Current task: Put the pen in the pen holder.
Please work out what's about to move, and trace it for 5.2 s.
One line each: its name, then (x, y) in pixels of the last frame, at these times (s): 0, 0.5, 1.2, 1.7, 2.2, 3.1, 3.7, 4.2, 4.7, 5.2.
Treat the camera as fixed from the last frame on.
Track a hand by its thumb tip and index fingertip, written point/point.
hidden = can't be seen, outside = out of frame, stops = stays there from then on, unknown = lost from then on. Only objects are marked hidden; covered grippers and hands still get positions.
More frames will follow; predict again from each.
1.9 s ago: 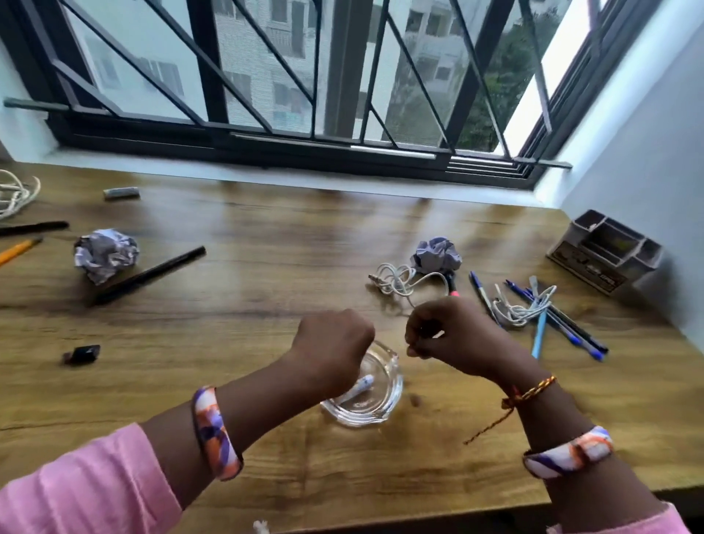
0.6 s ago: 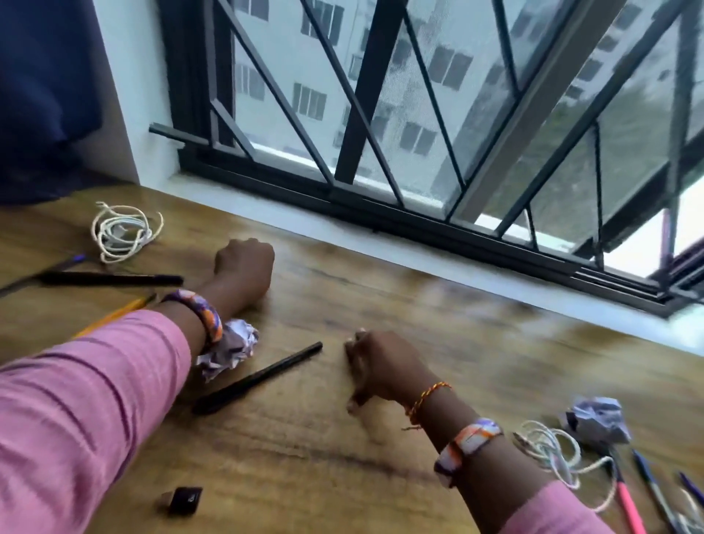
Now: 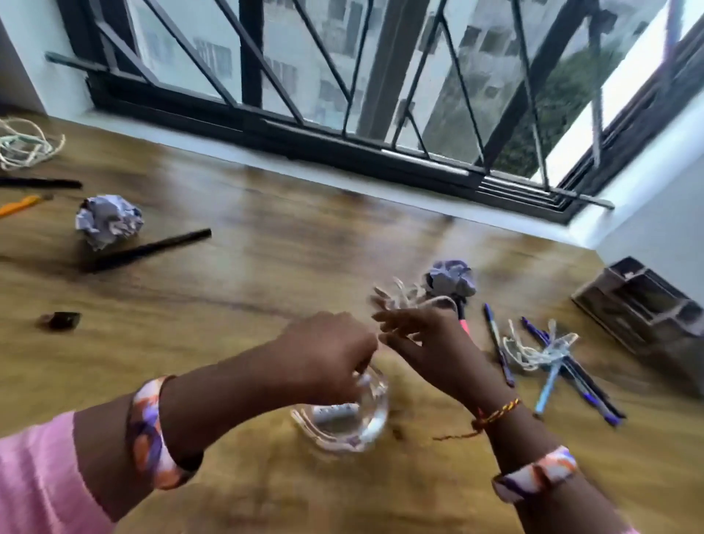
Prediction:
light blue pen: (548, 385) (548, 385) (568, 345) (562, 348) (559, 366) (522, 393) (526, 389) outside (675, 428) outside
dark ballpoint pen: (588, 382) (588, 382) (588, 382) (588, 382) (588, 382) (606, 374) (643, 365) outside outside outside
blue-capped clear pen: (579, 382) (579, 382) (579, 382) (579, 382) (579, 382) (577, 368) (590, 370) (627, 405) stops
brown pen holder: (644, 319) (644, 319) (644, 319) (646, 306) (685, 325) outside stops
tangled white cable: (537, 349) (537, 349) (528, 334) (523, 329) (532, 328) (552, 330) stops
left hand: (365, 368)/(363, 355) (436, 382)/(417, 355) (549, 362)/(545, 354) (557, 353)/(552, 343) (567, 366)/(557, 350) (539, 413)/(529, 396) (543, 401)/(533, 400) outside outside/(698, 358) (654, 409)/(649, 391)
right hand: (380, 340)/(368, 320) (485, 463)/(455, 433) (598, 372)/(580, 356) (681, 325)/(658, 297) (673, 323)/(656, 313) (588, 394)/(596, 391) (596, 394)/(606, 386) outside outside outside

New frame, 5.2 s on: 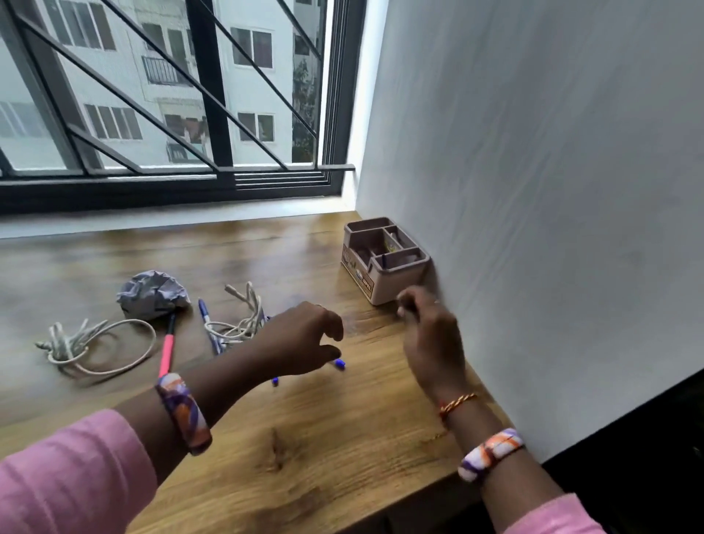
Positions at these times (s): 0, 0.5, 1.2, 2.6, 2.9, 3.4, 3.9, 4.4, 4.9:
light blue pen: (388, 296) (397, 238) hidden hidden hidden hidden hidden hidden hidden
blue-capped clear pen: (336, 361) (311, 344) (368, 304) hidden hidden hidden hidden hidden hidden
blue-capped clear pen: (275, 379) (275, 379) (322, 284) hidden hidden hidden hidden hidden hidden
blue and grey pen: (209, 326) (209, 326) (209, 326) (203, 348) (287, 320) (446, 208) hidden hidden hidden
pink pen: (167, 348) (167, 348) (167, 348) (165, 356) (207, 331) (402, 222) hidden hidden hidden
left hand: (341, 348)/(345, 331) (286, 331)/(265, 339) (326, 321)/(330, 314) (157, 382)/(153, 383) (221, 350)/(221, 365) (413, 241)/(398, 232) (335, 236)/(326, 229) outside outside
right hand: (405, 308)/(398, 297) (404, 247)/(401, 222) (369, 288)/(363, 277) (225, 371)/(217, 365) (284, 381)/(276, 349) (433, 228)/(430, 220) (338, 215)/(332, 202) outside outside

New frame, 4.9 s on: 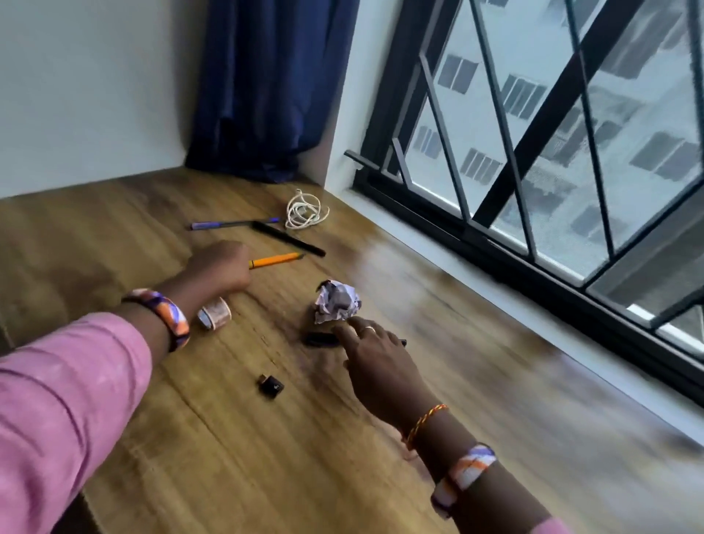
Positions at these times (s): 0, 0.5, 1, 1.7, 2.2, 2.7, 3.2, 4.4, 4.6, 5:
orange pen: (269, 261) (336, 236) outside outside outside stops
black marker pen: (350, 340) (419, 366) hidden hidden outside stops
slim blue ballpoint pen: (233, 224) (233, 224) (233, 224) (233, 224) (233, 224) (233, 224) (223, 215) outside hidden outside
left hand: (246, 272)/(243, 262) (328, 223)/(337, 211) outside outside outside (294, 278)/(290, 273) (204, 227)/(205, 221) unknown
right hand: (354, 351)/(335, 321) (432, 366)/(414, 353) unknown

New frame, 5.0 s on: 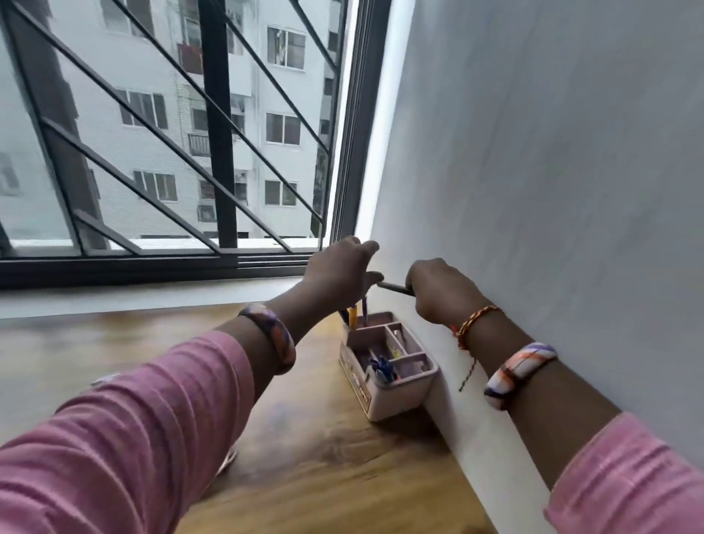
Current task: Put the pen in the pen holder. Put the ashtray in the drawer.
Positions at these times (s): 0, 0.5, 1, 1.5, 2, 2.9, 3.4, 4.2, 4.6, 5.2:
black marker pen: (397, 288) (357, 314) hidden hidden hidden hidden hidden hidden hidden hidden
left hand: (380, 270)/(373, 248) (207, 291)/(205, 280) outside/(19, 524) outside outside unknown
right hand: (424, 289)/(410, 284) (345, 277)/(335, 265) (39, 465)/(29, 447) outside outside outside unknown

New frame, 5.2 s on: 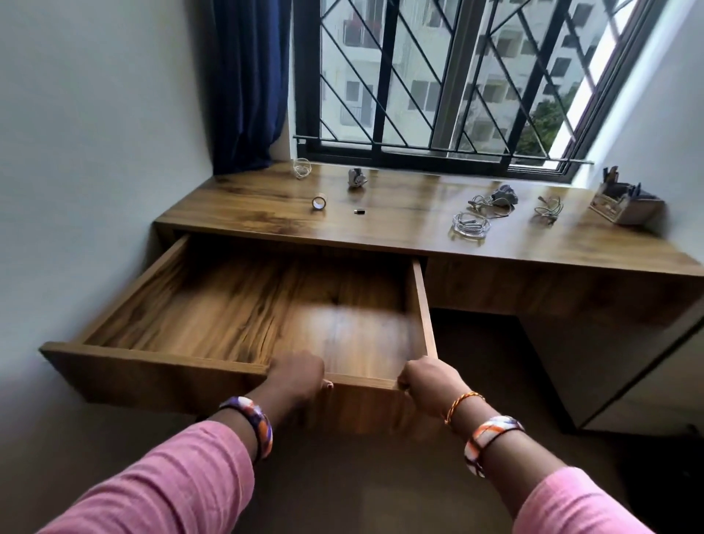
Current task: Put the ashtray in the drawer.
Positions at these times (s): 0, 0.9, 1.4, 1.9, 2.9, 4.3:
glass ashtray: (470, 226) (470, 226) (470, 226) (470, 226) (470, 226) (467, 304)
wooden drawer: (259, 325) (227, 374) (225, 349) stops
white cable with a large loop: (486, 206) (486, 206) (486, 206) (486, 206) (484, 203) (468, 211)
left hand: (321, 374)/(314, 372) (319, 451)/(306, 437) (462, 339)/(441, 340) (512, 262)/(496, 264) (468, 213)/(454, 208) (459, 318)/(464, 322)
right hand: (411, 380)/(402, 381) (418, 452)/(411, 447) (494, 354)/(478, 360) (555, 266)/(548, 266) (492, 206)/(482, 191) (458, 294)/(463, 302)

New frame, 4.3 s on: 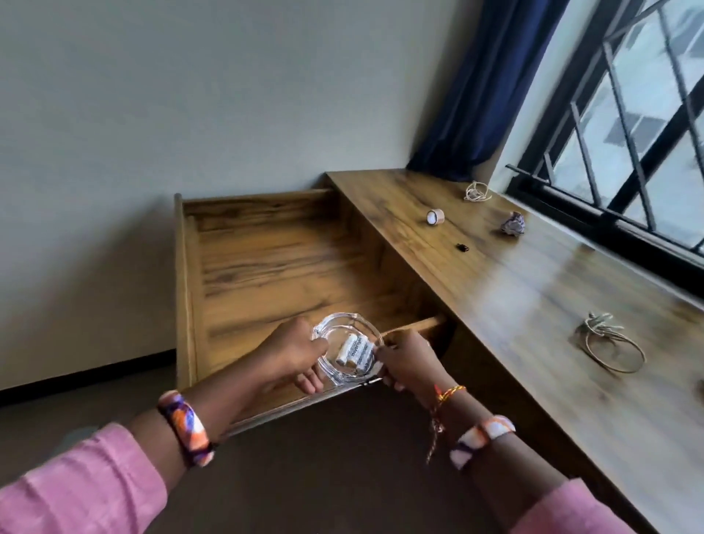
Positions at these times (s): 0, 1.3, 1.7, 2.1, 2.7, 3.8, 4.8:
glass ashtray: (349, 348) (242, 372) stops
small tape roll: (436, 217) (436, 217) (436, 217) (436, 217) (436, 217) (435, 288) (291, 362)
left hand: (322, 344)/(322, 353) (280, 355)/(277, 350) (559, 464)/(558, 455) (613, 438)/(619, 426) (458, 263)/(456, 243) (434, 298)/(440, 294) (292, 362)/(294, 353)
right hand: (375, 346)/(374, 360) (329, 328)/(336, 326) (586, 458)/(579, 444) (645, 479)/(662, 444) (509, 290)/(501, 277) (486, 316)/(483, 317) (365, 314)/(355, 316)

